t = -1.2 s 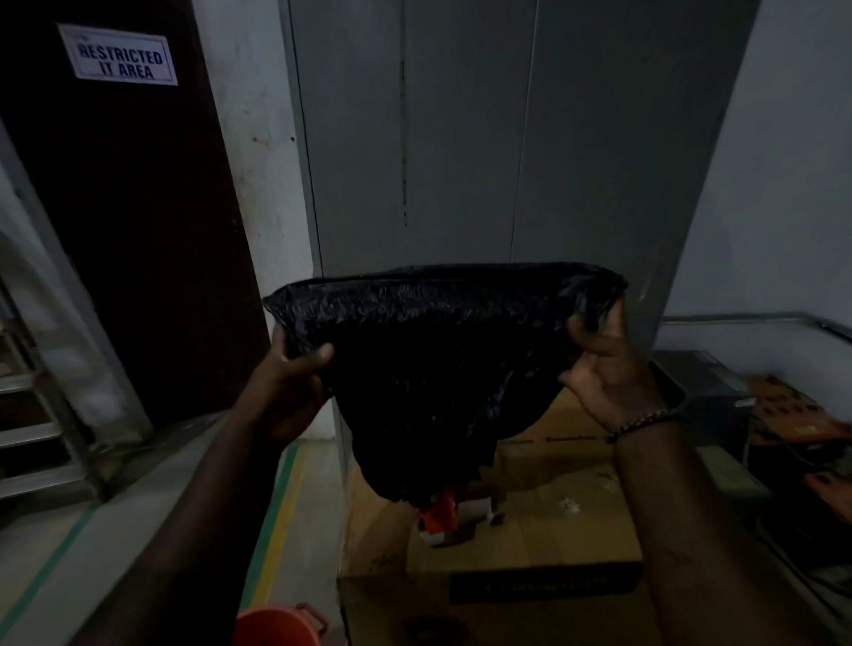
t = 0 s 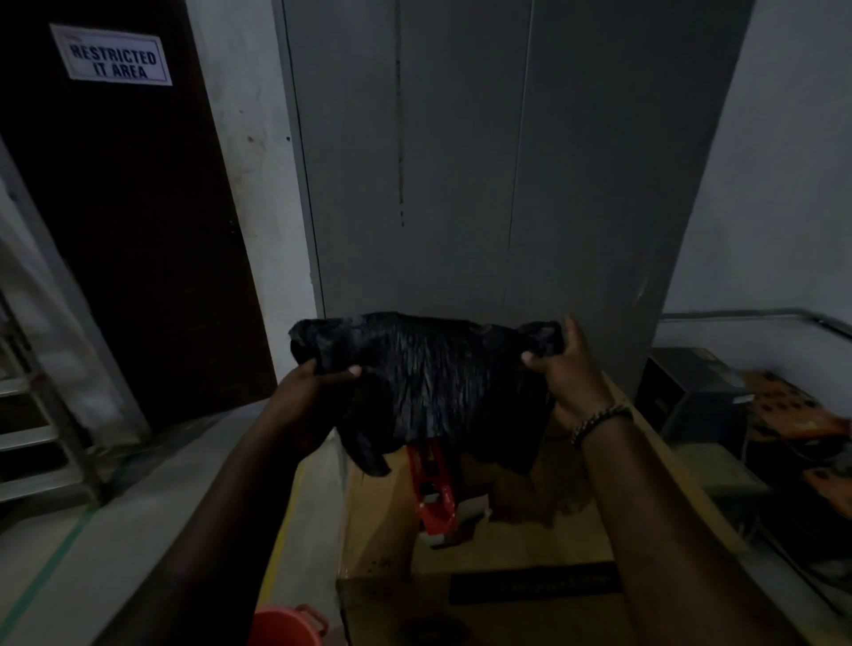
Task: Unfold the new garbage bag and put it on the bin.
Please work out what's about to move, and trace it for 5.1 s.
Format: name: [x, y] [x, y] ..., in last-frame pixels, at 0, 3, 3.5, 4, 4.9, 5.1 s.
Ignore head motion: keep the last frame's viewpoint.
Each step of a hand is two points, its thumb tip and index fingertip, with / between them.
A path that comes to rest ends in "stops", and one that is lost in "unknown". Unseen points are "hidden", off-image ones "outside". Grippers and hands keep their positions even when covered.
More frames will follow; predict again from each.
black garbage bag: [433, 382] [212, 473] [232, 472] [253, 471] [250, 469] [235, 543]
right hand: [518, 357]/[557, 315] [376, 462]/[375, 436] unknown

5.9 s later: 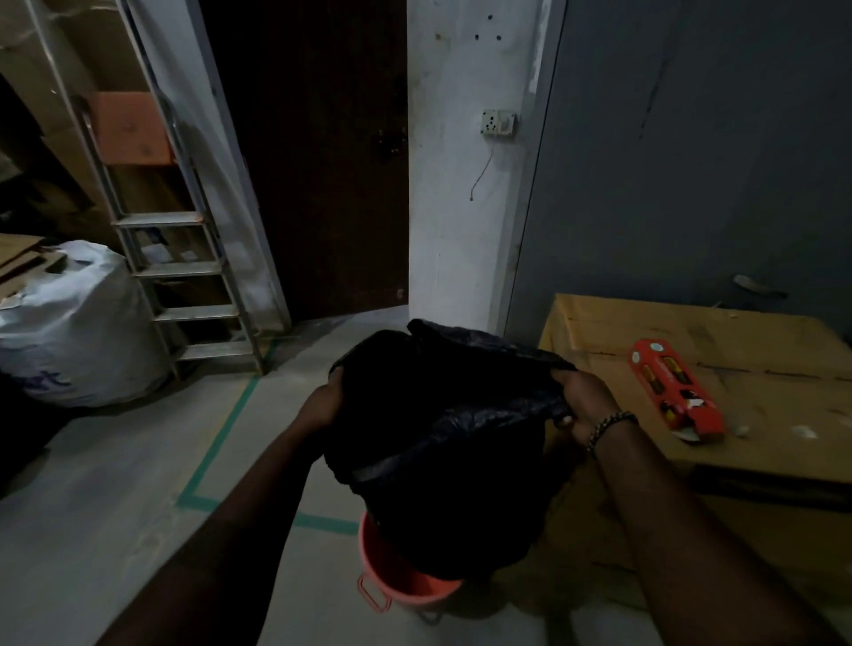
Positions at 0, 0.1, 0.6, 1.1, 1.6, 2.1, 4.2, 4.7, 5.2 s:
black garbage bag: [446, 446] [430, 442] [399, 431] [418, 422] [432, 450] [416, 473] [418, 538] stops
left hand: [336, 364]/[343, 377] [325, 361]/[340, 382] [308, 368]/[327, 393] [329, 392]/[342, 421] [351, 446]/[356, 472] [343, 451]/[355, 475] [393, 518]/[394, 517] [358, 509]/[358, 512] [367, 516]/[364, 523]
right hand: [551, 373]/[538, 379] [540, 376]/[527, 379] [511, 384]/[501, 380] [526, 399]/[518, 403] [524, 448]/[516, 455] [501, 462]/[493, 471] [448, 521]/[442, 519] [474, 537]/[471, 545] [468, 537]/[464, 528]

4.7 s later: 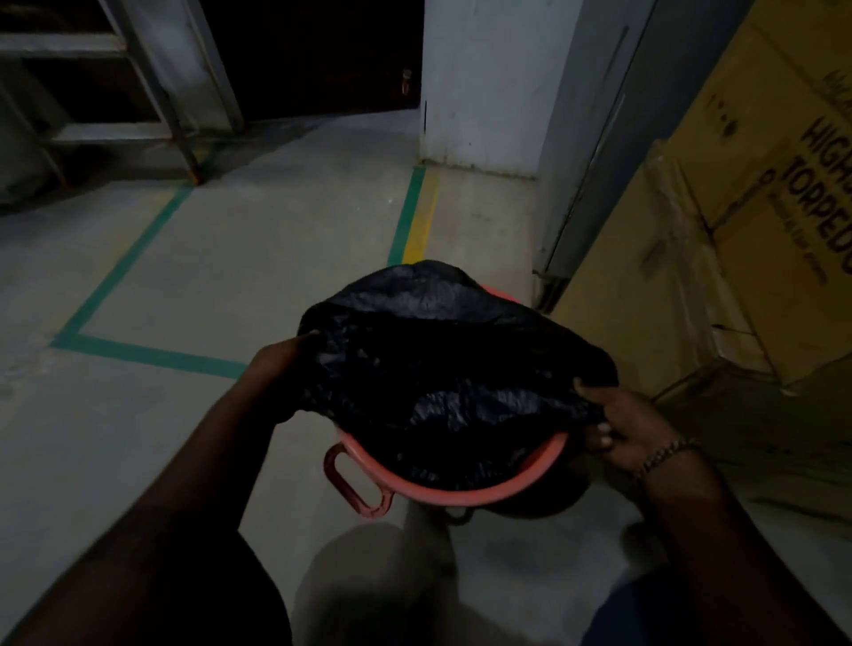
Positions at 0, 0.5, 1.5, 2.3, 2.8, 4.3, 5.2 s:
black garbage bag: [446, 373] [444, 385] [438, 301] [412, 309] [408, 295] [412, 312] [426, 317]
red plastic bin: [446, 433] [446, 433] [453, 400] [430, 405] [424, 398] [424, 407] [431, 414]
left hand: [322, 325]/[326, 339] [343, 343]/[340, 362] [373, 305]/[384, 319] [350, 308]/[363, 329] [334, 304]/[358, 307] [307, 315]/[325, 314] [304, 332]/[304, 330]
right hand: [572, 385]/[569, 398] [561, 383]/[552, 367] [454, 341]/[452, 318] [445, 326]/[456, 306] [477, 300]/[473, 275] [518, 331]/[507, 319] [534, 337]/[526, 323]

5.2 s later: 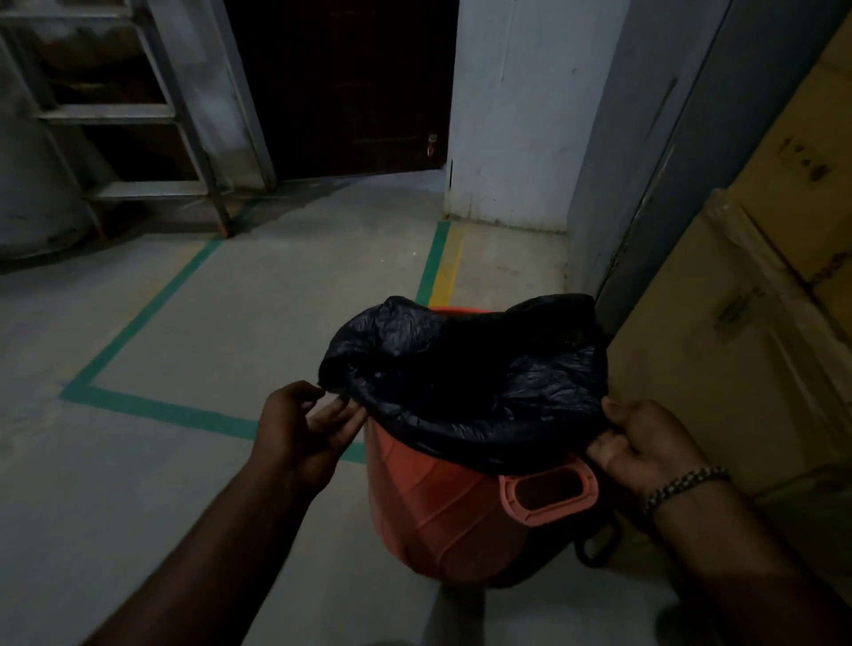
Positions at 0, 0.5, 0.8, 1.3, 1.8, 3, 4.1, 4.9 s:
black garbage bag: [466, 380] [434, 351] [440, 351] [446, 341] [444, 343] [457, 345] [447, 348] [462, 353]
red plastic bin: [473, 499] [446, 480] [454, 483] [449, 479] [441, 478] [452, 481] [459, 477] [475, 476]
left hand: [326, 395]/[326, 391] [459, 424]/[483, 435] [434, 431]/[442, 425] [408, 401]/[404, 413] [365, 399]/[352, 382] [391, 407]/[372, 390] [383, 380]/[384, 372] [438, 400]/[444, 389]
right hand: [594, 406]/[583, 388] [520, 397]/[509, 391] [500, 412]/[497, 390] [500, 414]/[496, 393] [504, 403]/[496, 384] [529, 404]/[520, 388] [573, 385]/[567, 376] [538, 396]/[526, 388]

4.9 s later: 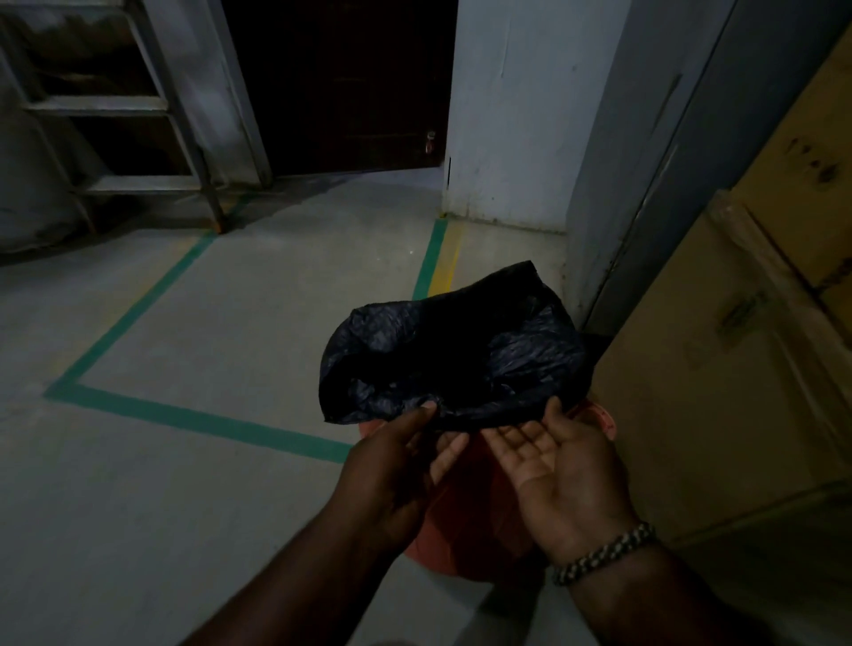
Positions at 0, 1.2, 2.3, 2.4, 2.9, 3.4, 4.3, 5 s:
black garbage bag: [457, 357] [476, 354] [482, 372] [486, 368] [486, 367] [467, 361] [481, 369] [482, 374]
red plastic bin: [469, 486] [473, 473] [490, 480] [491, 481] [472, 481] [466, 483] [477, 490] [489, 495]
left hand: [431, 407]/[438, 395] [401, 420]/[426, 406] [381, 435]/[384, 422] [372, 412]/[374, 416] [382, 367]/[406, 374] [392, 397]/[411, 387] [373, 406]/[374, 420] [358, 414]/[365, 416]
right hand: [535, 403]/[522, 395] [532, 403]/[519, 393] [569, 395]/[560, 385] [573, 394]/[564, 385] [589, 404]/[576, 386] [558, 406]/[530, 408] [560, 415]/[553, 401] [576, 408]/[563, 398]

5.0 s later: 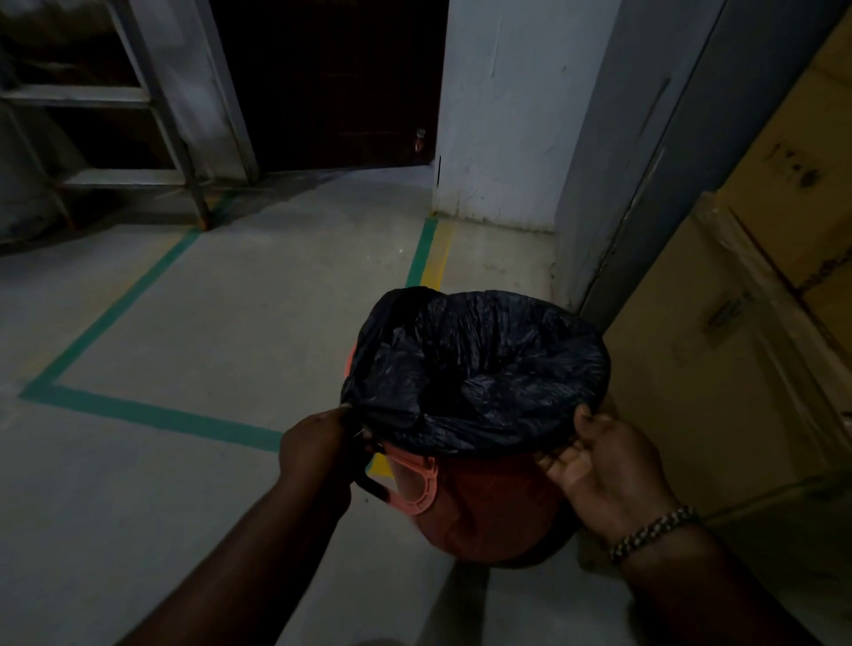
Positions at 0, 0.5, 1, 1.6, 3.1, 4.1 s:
black garbage bag: [475, 373] [477, 382] [470, 385] [455, 372] [469, 386] [455, 367]
red plastic bin: [482, 493] [485, 504] [472, 512] [469, 503] [478, 511] [472, 491]
left hand: [350, 413]/[357, 416] [360, 432]/[365, 428] [374, 394]/[389, 392] [357, 392]/[391, 385] [368, 396]/[373, 391] [417, 419]/[425, 405]
right hand: [568, 406]/[555, 396] [581, 408]/[569, 400] [592, 404]/[576, 390] [571, 403]/[554, 401] [578, 405]/[573, 401] [545, 421]/[523, 413]

